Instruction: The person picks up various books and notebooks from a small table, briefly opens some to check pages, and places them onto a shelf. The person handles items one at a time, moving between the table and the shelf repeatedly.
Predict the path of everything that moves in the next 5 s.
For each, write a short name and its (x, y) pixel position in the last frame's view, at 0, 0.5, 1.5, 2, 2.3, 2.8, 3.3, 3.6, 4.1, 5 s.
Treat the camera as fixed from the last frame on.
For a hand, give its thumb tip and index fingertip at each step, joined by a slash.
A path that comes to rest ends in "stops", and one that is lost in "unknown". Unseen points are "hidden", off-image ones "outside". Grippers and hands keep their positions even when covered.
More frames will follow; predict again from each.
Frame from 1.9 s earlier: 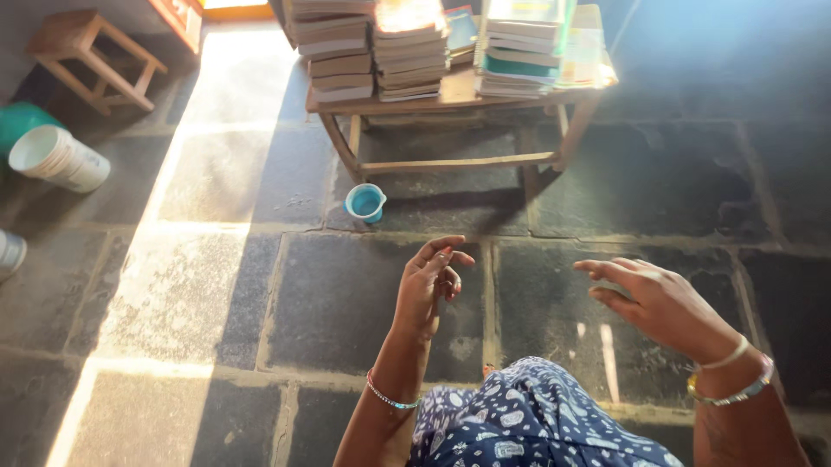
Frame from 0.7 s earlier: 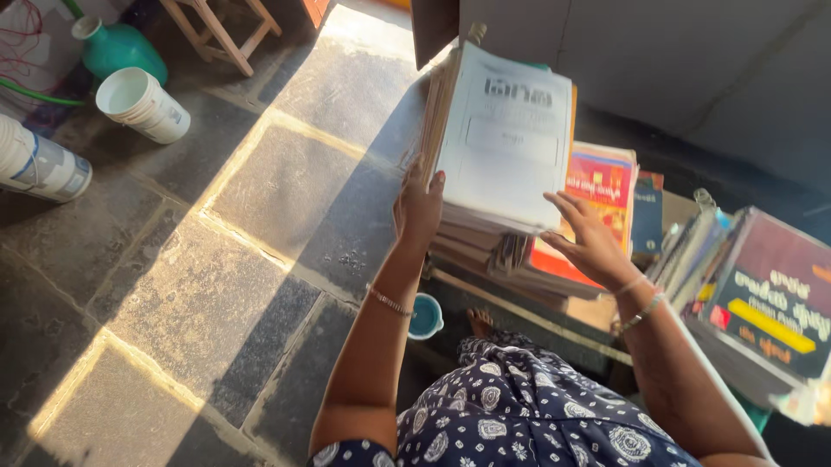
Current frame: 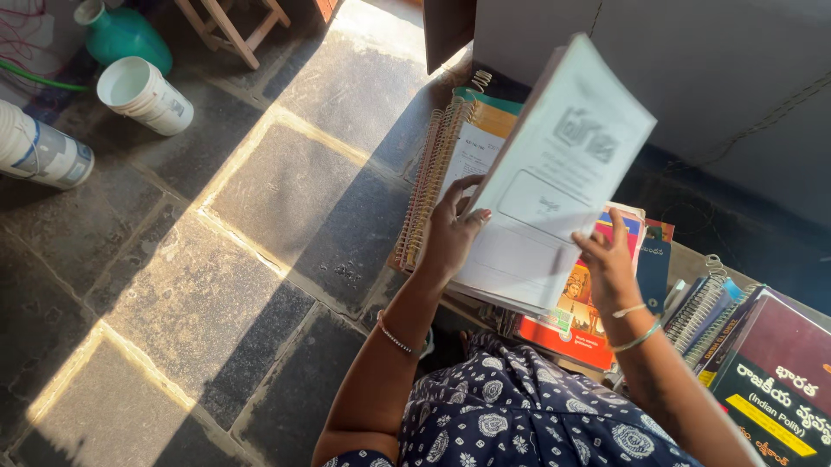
white Pragati booklet: (561, 175) (597, 117) (326, 360) outside outside hidden hidden hidden hidden hidden
left hand: (490, 209)/(488, 173) (475, 189)/(462, 144) (293, 359)/(283, 323) outside outside outside outside unknown
right hand: (573, 237)/(600, 205) (616, 184)/(628, 151) (394, 279)/(381, 240) outside outside outside unknown

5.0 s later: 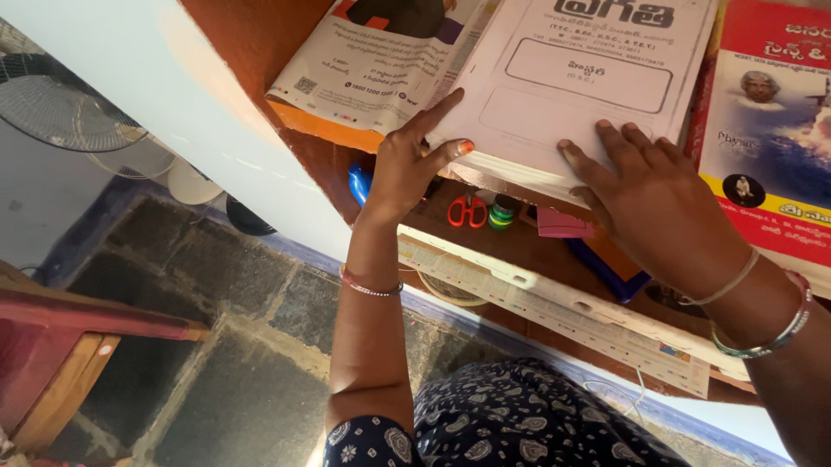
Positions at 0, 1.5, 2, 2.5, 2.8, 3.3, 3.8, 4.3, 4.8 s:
left hand: (471, 149)/(454, 97) outside outside unknown
right hand: (581, 195)/(567, 147) outside outside outside unknown

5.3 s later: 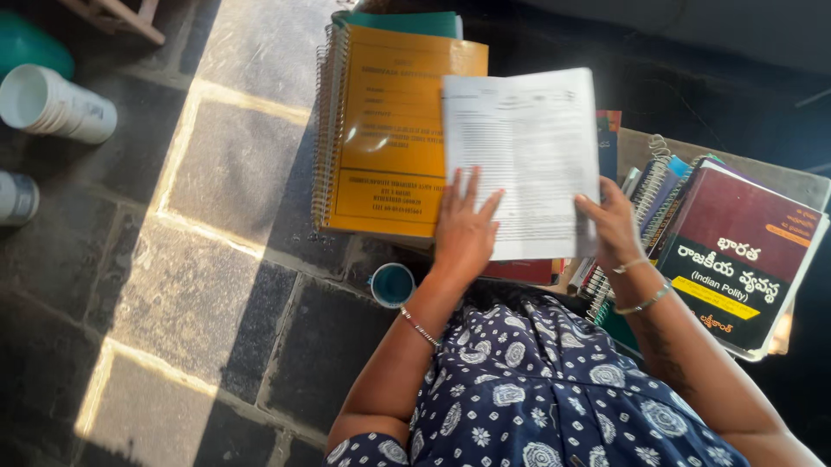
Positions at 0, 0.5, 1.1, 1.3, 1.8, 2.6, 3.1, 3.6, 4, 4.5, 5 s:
printed white exam paper: (522, 165) (530, 198) (505, 208) (505, 208) (505, 208) (505, 208) (505, 208) hidden hidden hidden hidden
orange spiral-bound notebook: (400, 132) (412, 134) (421, 133) (432, 131) (480, 38) (443, 71) (356, 352) outside outside outside outside
left hand: (495, 222)/(499, 190) (359, 154)/(314, 134) (368, 141)/(320, 114) (382, 151)/(354, 123) (356, 135)/(335, 73) (331, 190)/(308, 152) (324, 437)/(310, 397) outside outside outside outside
right hand: (574, 196)/(579, 178) (571, 233)/(604, 200) (468, 182)/(477, 168) (476, 179)/(486, 166) (512, 129)/(524, 78) (480, 133)/(480, 106) (364, 315)/(339, 284) outside outside outside outside

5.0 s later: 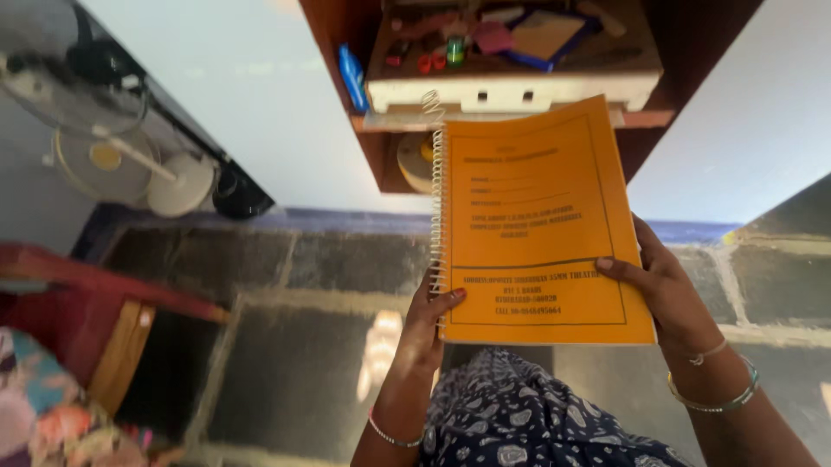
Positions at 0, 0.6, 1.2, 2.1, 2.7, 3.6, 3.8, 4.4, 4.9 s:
orange spiral-bound notebook: (539, 227) outside outside outside outside hidden hidden hidden hidden
left hand: (464, 287)/(457, 256) outside outside outside outside (350, 271)/(355, 260) (395, 327)/(392, 314) outside outside
right hand: (601, 259)/(611, 211) outside outside outside outside (367, 190)/(351, 203) (376, 234)/(371, 249) outside outside

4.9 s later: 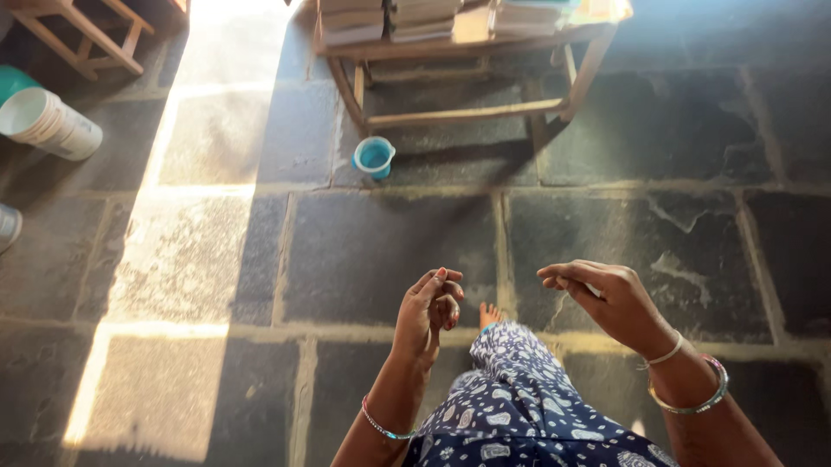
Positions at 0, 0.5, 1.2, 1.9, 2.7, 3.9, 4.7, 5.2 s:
dark Indian Polity book: hidden hidden outside outside outside outside (391, 22) (338, 233)
left hand: (440, 269)/(456, 277) (482, 114)/(498, 125) outside outside outside outside (355, 91)/(350, 105) (393, 307)/(364, 335)
right hand: (562, 281)/(545, 270) (591, 131)/(576, 125) outside outside outside outside (383, 10)/(362, 23) (303, 233)/(283, 257)

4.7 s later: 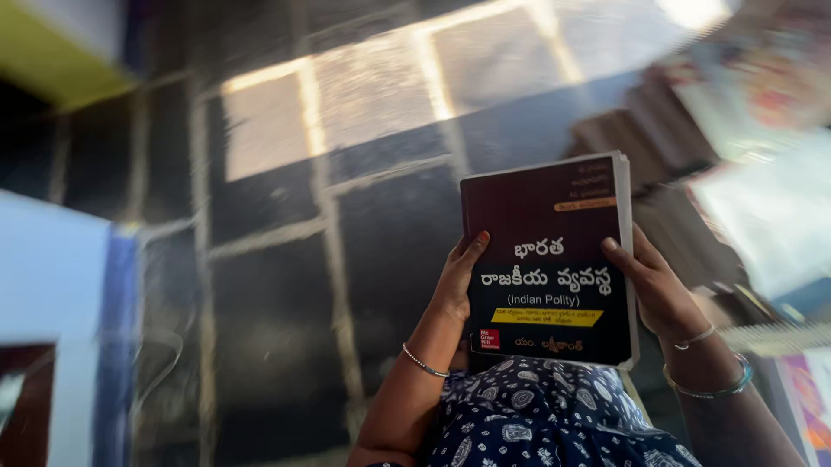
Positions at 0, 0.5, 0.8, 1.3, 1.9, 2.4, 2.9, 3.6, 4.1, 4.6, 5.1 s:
dark Indian Polity book: (548, 263) (251, 256) (245, 248) (84, 278) outside outside outside outside outside outside hidden
left hand: (484, 233)/(495, 227) (241, 316)/(249, 289) (273, 301)/(254, 294) (150, 329)/(134, 333) outside outside outside outside outside outside outside
right hand: (608, 244)/(599, 219) (312, 220)/(305, 206) (293, 210)/(285, 203) (178, 243)/(155, 227) outside outside outside outside outside outside outside

